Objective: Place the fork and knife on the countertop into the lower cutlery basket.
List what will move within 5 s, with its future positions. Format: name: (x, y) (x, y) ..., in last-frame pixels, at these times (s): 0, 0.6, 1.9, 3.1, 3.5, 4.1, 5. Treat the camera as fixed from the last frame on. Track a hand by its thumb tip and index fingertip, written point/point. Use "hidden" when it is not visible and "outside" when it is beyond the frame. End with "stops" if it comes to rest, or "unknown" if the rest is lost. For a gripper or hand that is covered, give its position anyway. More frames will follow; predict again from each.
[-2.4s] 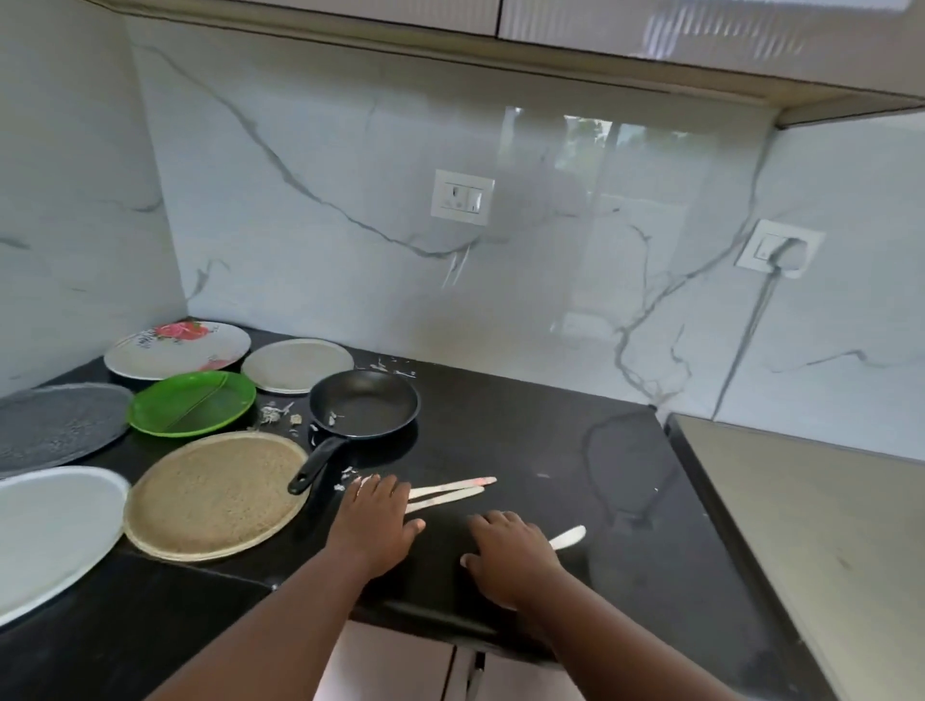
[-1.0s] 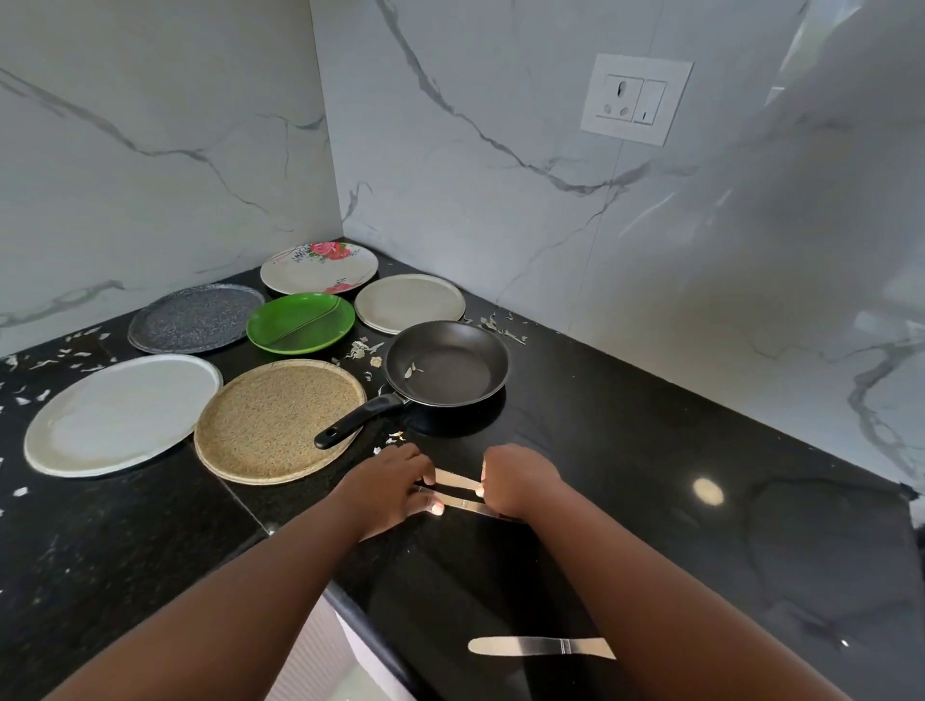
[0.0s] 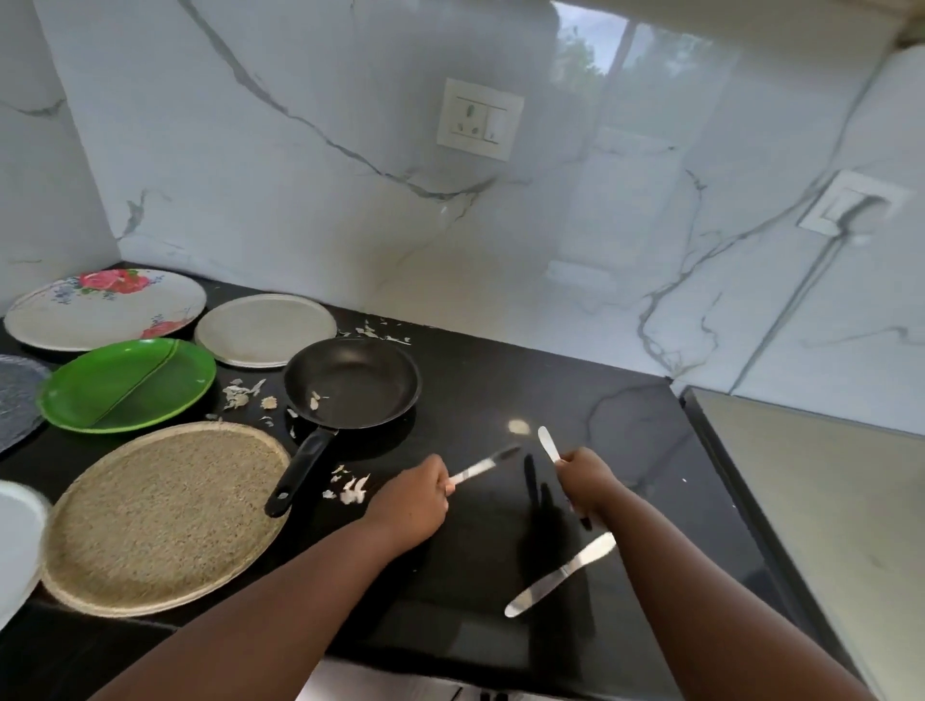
steel table knife: (465, 474) (759, 601) outside hidden hidden hidden hidden
steel table knife with stained handle: (562, 471) (836, 686) outside hidden hidden hidden hidden
left hand: (447, 481)/(445, 490) (752, 613)/(767, 621) outside outside outside outside outside
right hand: (562, 470)/(553, 484) (819, 651)/(826, 667) outside outside outside outside outside

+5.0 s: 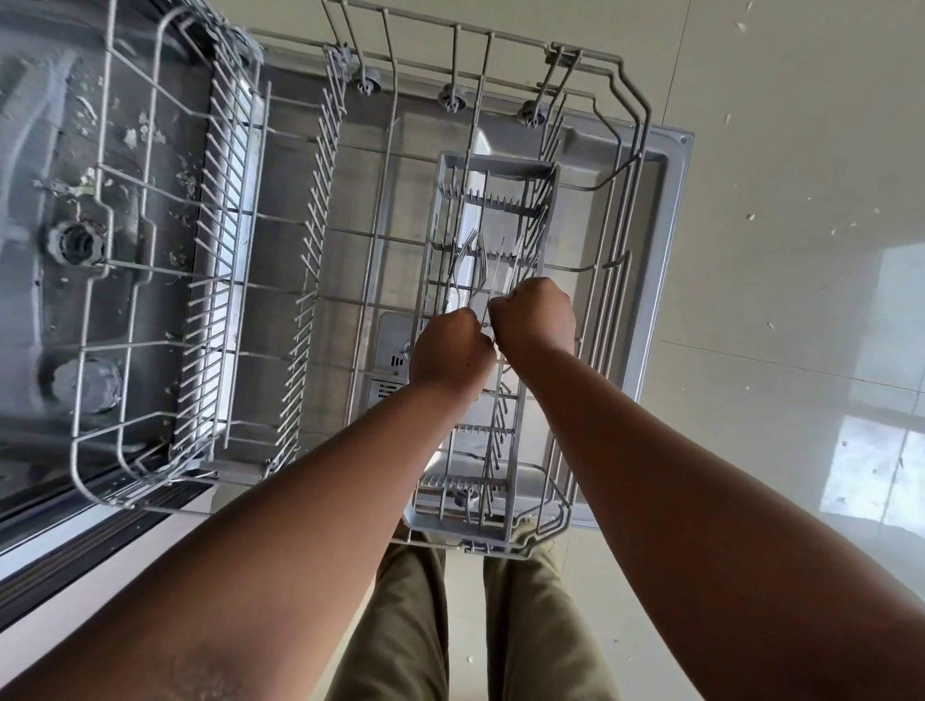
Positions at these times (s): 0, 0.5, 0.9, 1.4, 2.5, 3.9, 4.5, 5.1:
left hand: (468, 342)/(472, 349) (463, 340)/(469, 337) (444, 356)/(446, 355) (378, 550)/(312, 413) unknown
right hand: (512, 312)/(513, 318) (514, 304)/(504, 309) (522, 348)/(517, 322) (551, 550)/(575, 449) unknown

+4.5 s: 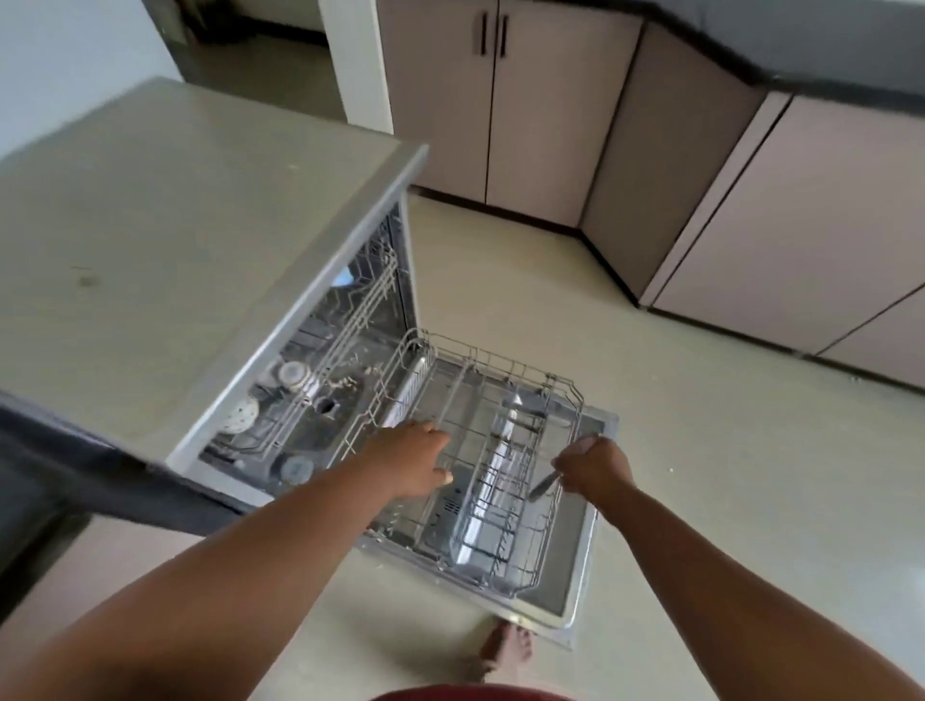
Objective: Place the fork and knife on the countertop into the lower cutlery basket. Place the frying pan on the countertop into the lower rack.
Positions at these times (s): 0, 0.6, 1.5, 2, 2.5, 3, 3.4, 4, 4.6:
steel butter knife: (558, 474) (554, 456) (519, 450) (527, 456) hidden hidden hidden hidden hidden
left hand: (452, 470)/(451, 426) (455, 460)/(458, 438) (522, 459)/(525, 462) (518, 452)/(517, 455) (500, 452)/(503, 453) (490, 462)/(491, 444) (481, 470)/(474, 436) (407, 464)/(387, 425) outside/(40, 699)
right hand: (560, 469)/(562, 468) (568, 463)/(567, 462) (516, 477)/(517, 479) (522, 483)/(519, 483) (519, 488)/(514, 488) (521, 495)/(517, 495) (513, 479)/(524, 489) (430, 484)/(450, 432) outside/(115, 671)

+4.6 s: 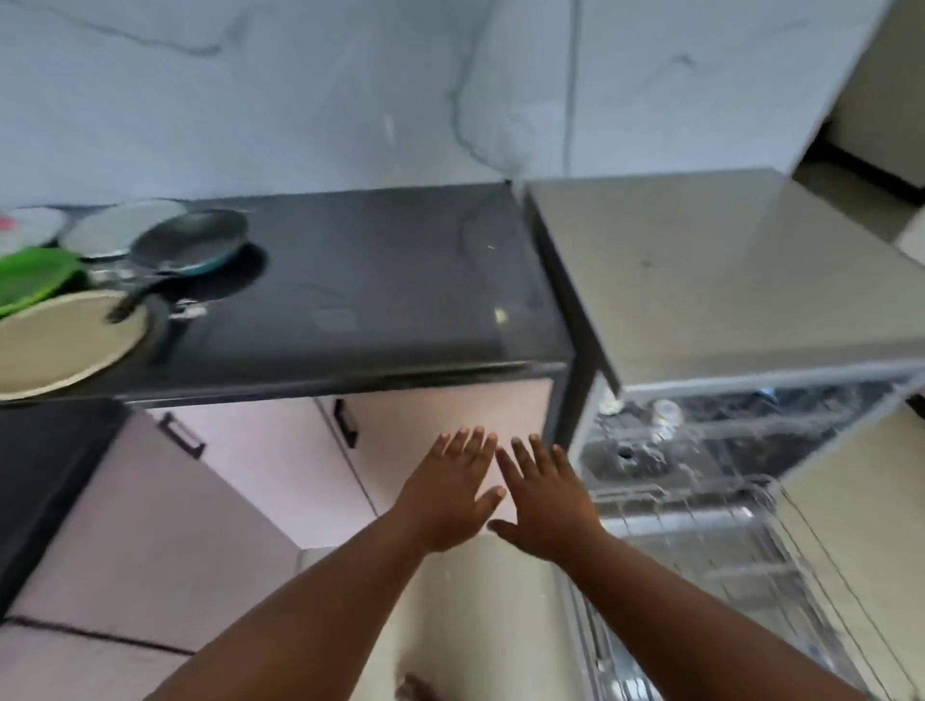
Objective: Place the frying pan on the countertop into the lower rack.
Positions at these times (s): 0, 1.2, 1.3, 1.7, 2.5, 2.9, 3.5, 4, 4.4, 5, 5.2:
black and teal frying pan: (189, 243) (133, 207) (145, 208) (163, 209) (175, 207) (271, 159) (696, 280) outside outside outside outside
left hand: (502, 482)/(494, 427) (96, 248)/(59, 219) (104, 247)/(66, 226) (107, 252)/(70, 234) (183, 244)/(176, 220) (272, 246)/(257, 217) (618, 335)/(586, 315) outside outside (812, 686)/(807, 643) (805, 683)/(805, 645)
right hand: (485, 518)/(503, 452) (135, 266)/(155, 282) (136, 268)/(153, 281) (148, 280)/(159, 286) (256, 230)/(245, 205) (299, 226)/(308, 215) (674, 385)/(684, 382) outside outside outside outside

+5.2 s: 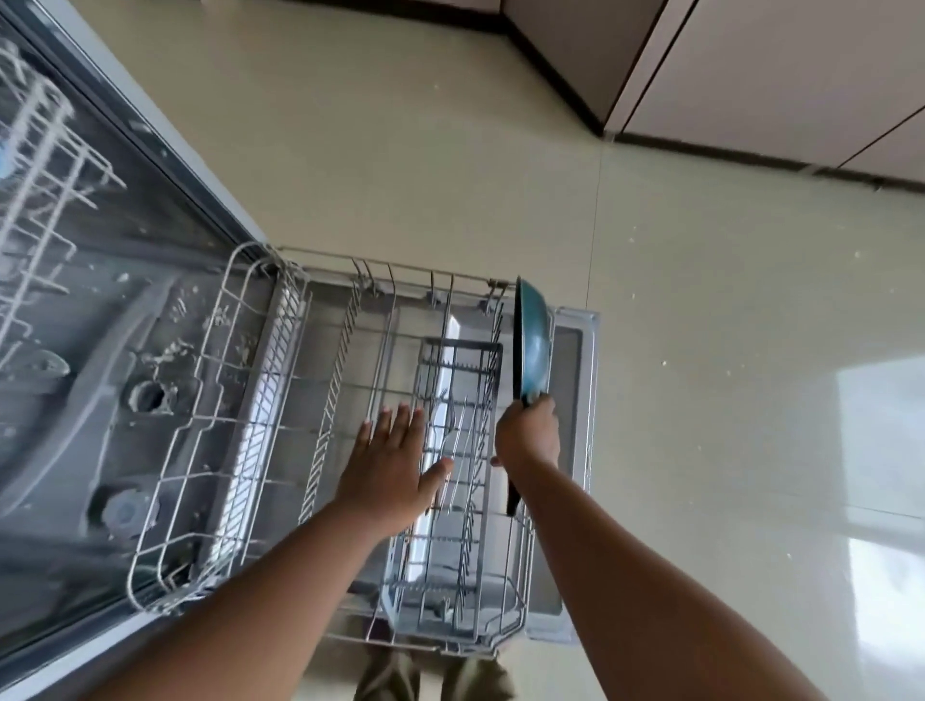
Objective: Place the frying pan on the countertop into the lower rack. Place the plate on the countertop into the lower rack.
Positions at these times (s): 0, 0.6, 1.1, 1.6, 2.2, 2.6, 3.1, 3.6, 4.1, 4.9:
black and teal frying pan: (530, 341) (521, 369) stops
left hand: (448, 455)/(419, 397) (439, 442)/(414, 393) (430, 464)/(409, 417) (432, 474)/(414, 427) (430, 499)/(405, 440) (285, 613)/(244, 533) outside unknown
right hand: (523, 403)/(523, 404) (516, 438)/(530, 430) (510, 458)/(517, 442) (505, 456)/(516, 449) (467, 507)/(475, 464) (345, 617)/(330, 509) outside unknown

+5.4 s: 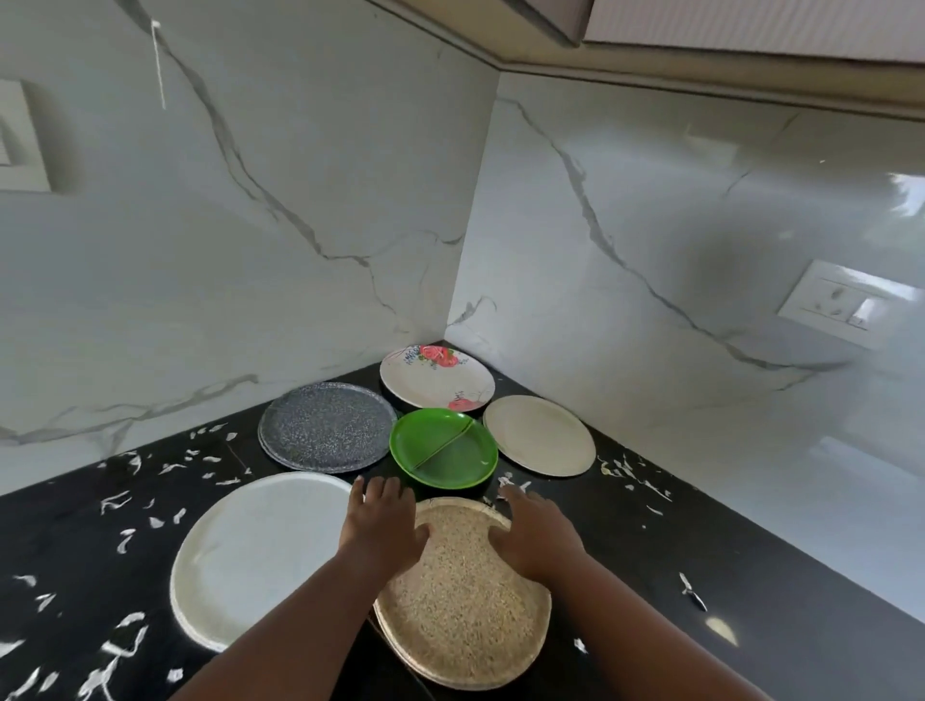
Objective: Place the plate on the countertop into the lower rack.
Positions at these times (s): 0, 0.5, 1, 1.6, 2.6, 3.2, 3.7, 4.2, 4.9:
green leaf-pattern plate: (444, 448) (444, 446) (463, 444) (759, 498) hidden hidden hidden hidden hidden
beige speckled plate: (462, 594) (463, 573) (462, 572) (683, 646) hidden hidden hidden hidden hidden
left hand: (431, 520)/(405, 486) (417, 493)/(403, 494) (414, 488)/(409, 494) (595, 526)/(599, 530) unknown
right hand: (489, 526)/(502, 489) (476, 475)/(480, 479) (500, 460)/(495, 461) (793, 558)/(779, 553) unknown

